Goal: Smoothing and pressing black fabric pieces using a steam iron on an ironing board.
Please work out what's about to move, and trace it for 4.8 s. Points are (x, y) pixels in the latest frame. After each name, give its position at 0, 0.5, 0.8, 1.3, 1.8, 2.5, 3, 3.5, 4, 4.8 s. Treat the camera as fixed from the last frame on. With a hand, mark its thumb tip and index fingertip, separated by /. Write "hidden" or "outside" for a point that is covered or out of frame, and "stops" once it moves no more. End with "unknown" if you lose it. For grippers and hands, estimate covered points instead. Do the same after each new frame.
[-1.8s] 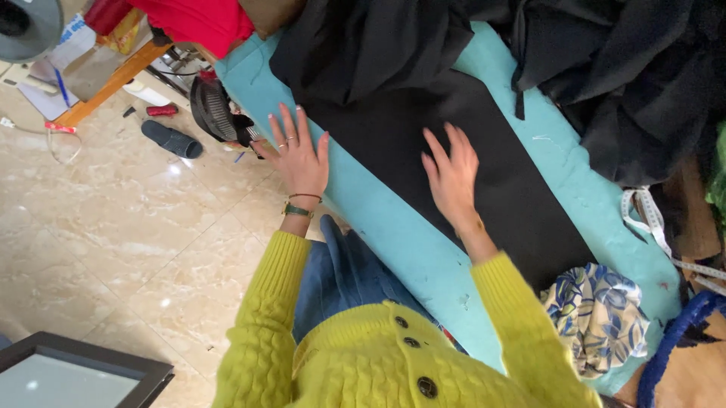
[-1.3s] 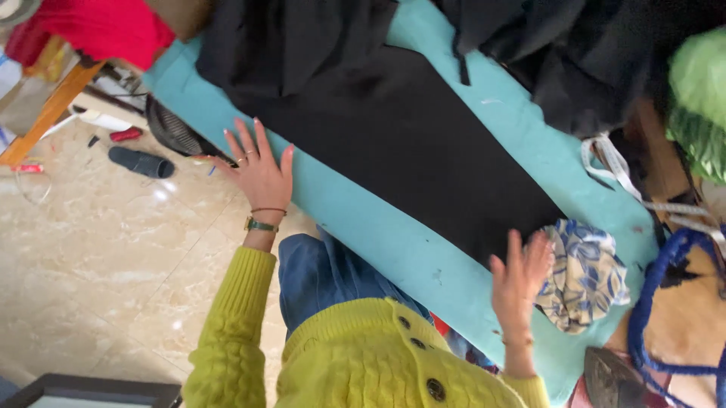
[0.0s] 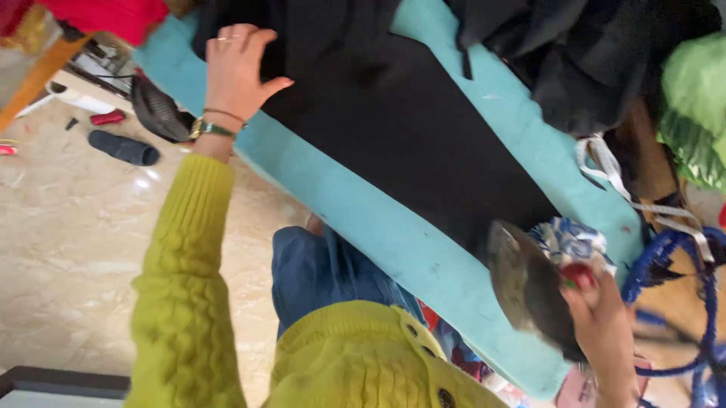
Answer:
steam iron with red handle: (550, 295) (322, 107) (292, 94) (296, 106) (301, 98) (326, 98) (395, 117) (331, 102) (461, 217) (619, 400)
black garment with sleeve: (374, 113) (357, 79) (353, 71) (358, 75) (356, 72) (328, 72) (329, 85) (323, 72) (362, 90) (362, 90)
left hand: (290, 83)/(273, 37) (287, 72)/(277, 63) (285, 70)/(279, 69) (288, 72)/(281, 69) (284, 74)/(282, 69) (281, 71)/(274, 69) (279, 63)/(273, 64) (280, 64)/(275, 64) (298, 72)/(286, 55) (428, 234)/(444, 199)
right hand: (569, 291)/(592, 276) (329, 124)/(352, 92) (299, 114)/(328, 90) (306, 125)/(331, 98) (309, 114)/(338, 90) (320, 110)/(351, 89) (388, 128)/(421, 117) (319, 113)/(351, 93) (433, 235)/(457, 218) (605, 394)/(615, 376)

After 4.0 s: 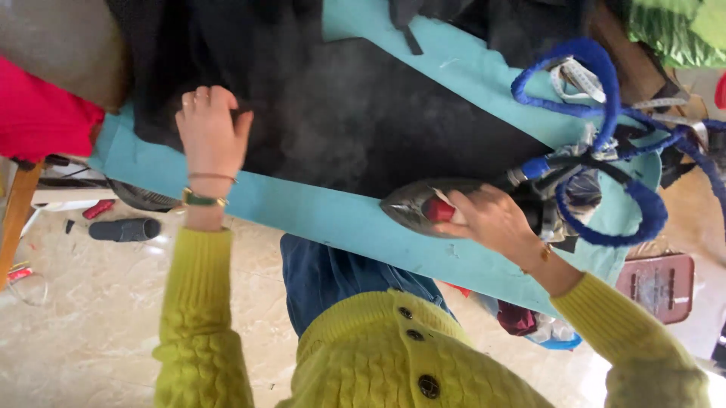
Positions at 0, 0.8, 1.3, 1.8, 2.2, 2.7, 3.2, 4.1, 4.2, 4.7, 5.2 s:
steam iron with red handle: (456, 210) (669, 311) (698, 309) stops
blue floral cloth: (581, 187) (581, 187) (581, 187) (646, 212) outside (479, 123) (278, 25) (278, 25) (278, 25) (278, 25) (271, 23)
left hand: (250, 117)/(231, 108) (432, 221)/(436, 184) (436, 229)/(441, 193) (367, 200)/(353, 166) (444, 205)/(444, 166) (389, 71)/(425, 56) (444, 209)/(462, 175) (374, 181)/(369, 146) (367, 181)/(362, 147) (319, 61)/(307, 22) (319, 73)/(294, 38)
right hand: (437, 228)/(454, 202) (655, 307)/(659, 285) (719, 302)/(698, 304) (636, 240)/(637, 212) outside (655, 157)/(673, 128) (574, 194)/(584, 203) (586, 204)/(605, 196) (587, 204)/(604, 196) (581, 196)/(595, 181) (545, 184)/(554, 165)

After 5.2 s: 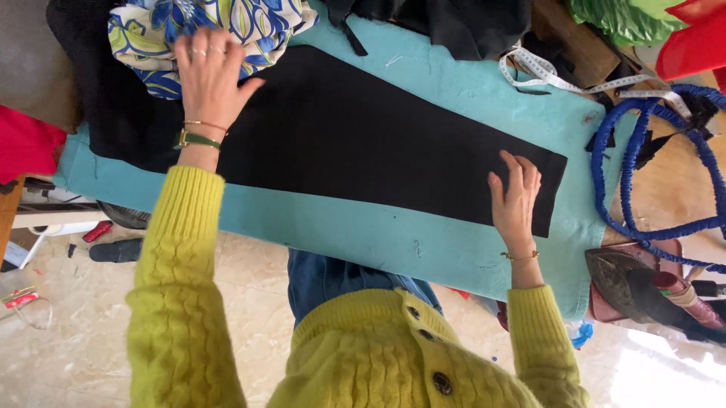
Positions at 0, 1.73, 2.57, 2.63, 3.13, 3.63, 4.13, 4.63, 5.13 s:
blue floral cloth: (210, 40) (445, 153) (443, 179) (444, 182) (455, 187) (494, 73) (450, 163) (449, 172) (449, 172)
left hand: (265, 83)/(235, 52) (330, 176)/(335, 177) (372, 162)/(360, 157) (372, 161)/(361, 159) (359, 98)/(358, 88) unknown
right hand: (494, 174)/(503, 154) (576, 247)/(579, 250) (528, 197)/(543, 194) (528, 198)/(541, 198) (635, 178)/(637, 170) (708, 152)/(721, 147) (555, 259)/(557, 255) (452, 232)/(470, 197) (490, 213)/(516, 191)

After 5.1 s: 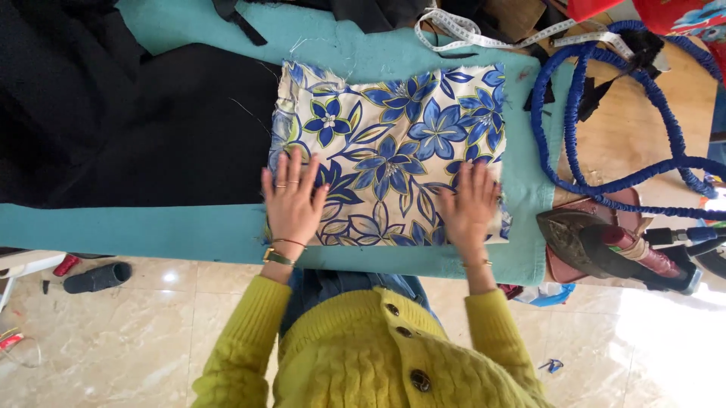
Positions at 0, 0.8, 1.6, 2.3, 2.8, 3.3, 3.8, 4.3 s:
steam iron with red handle: (610, 247) (591, 249) (338, 202) (337, 188) (320, 135) (323, 197) (398, 136) (405, 178)
left hand: (330, 184)/(319, 154) (361, 225)/(358, 191) (286, 213)/(262, 183) (245, 216)/(213, 189) (244, 215)/(211, 189) (293, 215)/(277, 186) (316, 222)/(308, 192) (316, 222)/(308, 195)
right hand: (435, 191)/(458, 164) (602, 245)/(613, 248) (345, 214)/(370, 193) (343, 203)/(371, 183) (327, 147)/(356, 122) (321, 224)/(350, 198) (392, 132)/(429, 112) (396, 189)/(425, 172)

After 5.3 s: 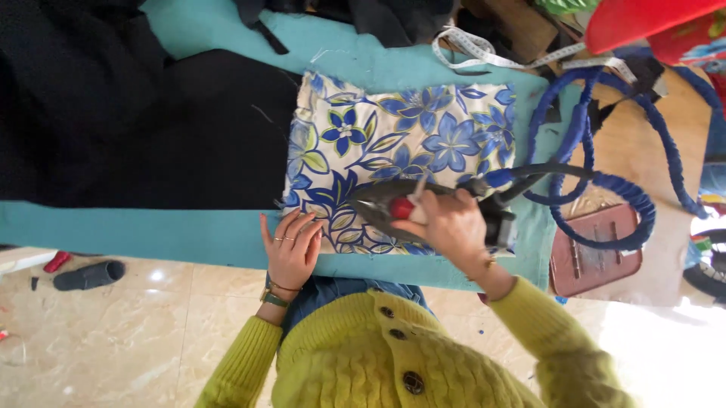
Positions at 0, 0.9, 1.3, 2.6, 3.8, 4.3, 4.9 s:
steam iron with red handle: (422, 213) (388, 209) (492, 173) (416, 176) (353, 122) (350, 154) (345, 217)
left hand: (318, 231)/(321, 221) (309, 233)/(303, 214) (321, 236)/(311, 213) (315, 235)/(307, 218) (308, 241)/(306, 235) (320, 256)/(316, 246) (311, 272)/(312, 262)
right hand: (393, 224)/(426, 205) (360, 223)/(386, 202) (473, 167)/(510, 156) (388, 180)/(423, 157) (319, 96)/(360, 75) (317, 147)/(354, 123) (311, 228)/(347, 205)

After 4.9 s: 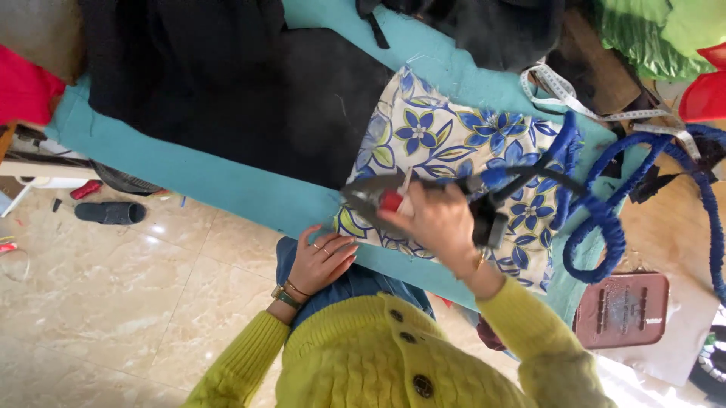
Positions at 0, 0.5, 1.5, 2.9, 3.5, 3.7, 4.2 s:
steam iron with red handle: (411, 210) (485, 222) (501, 197) (456, 223) (509, 232) (544, 243) (549, 243)
left hand: (355, 256)/(359, 247) (385, 250)/(391, 239) (388, 244)/(392, 237) (372, 241)/(382, 235) (397, 250)/(402, 241) (393, 248)/(399, 241) (393, 246)/(404, 243)
right hand: (377, 212)/(414, 199) (460, 229)/(493, 218) (481, 196)/(514, 187) (420, 230)/(455, 215) (475, 235)/(508, 224) (524, 243)/(557, 237) (528, 244)/(562, 237)

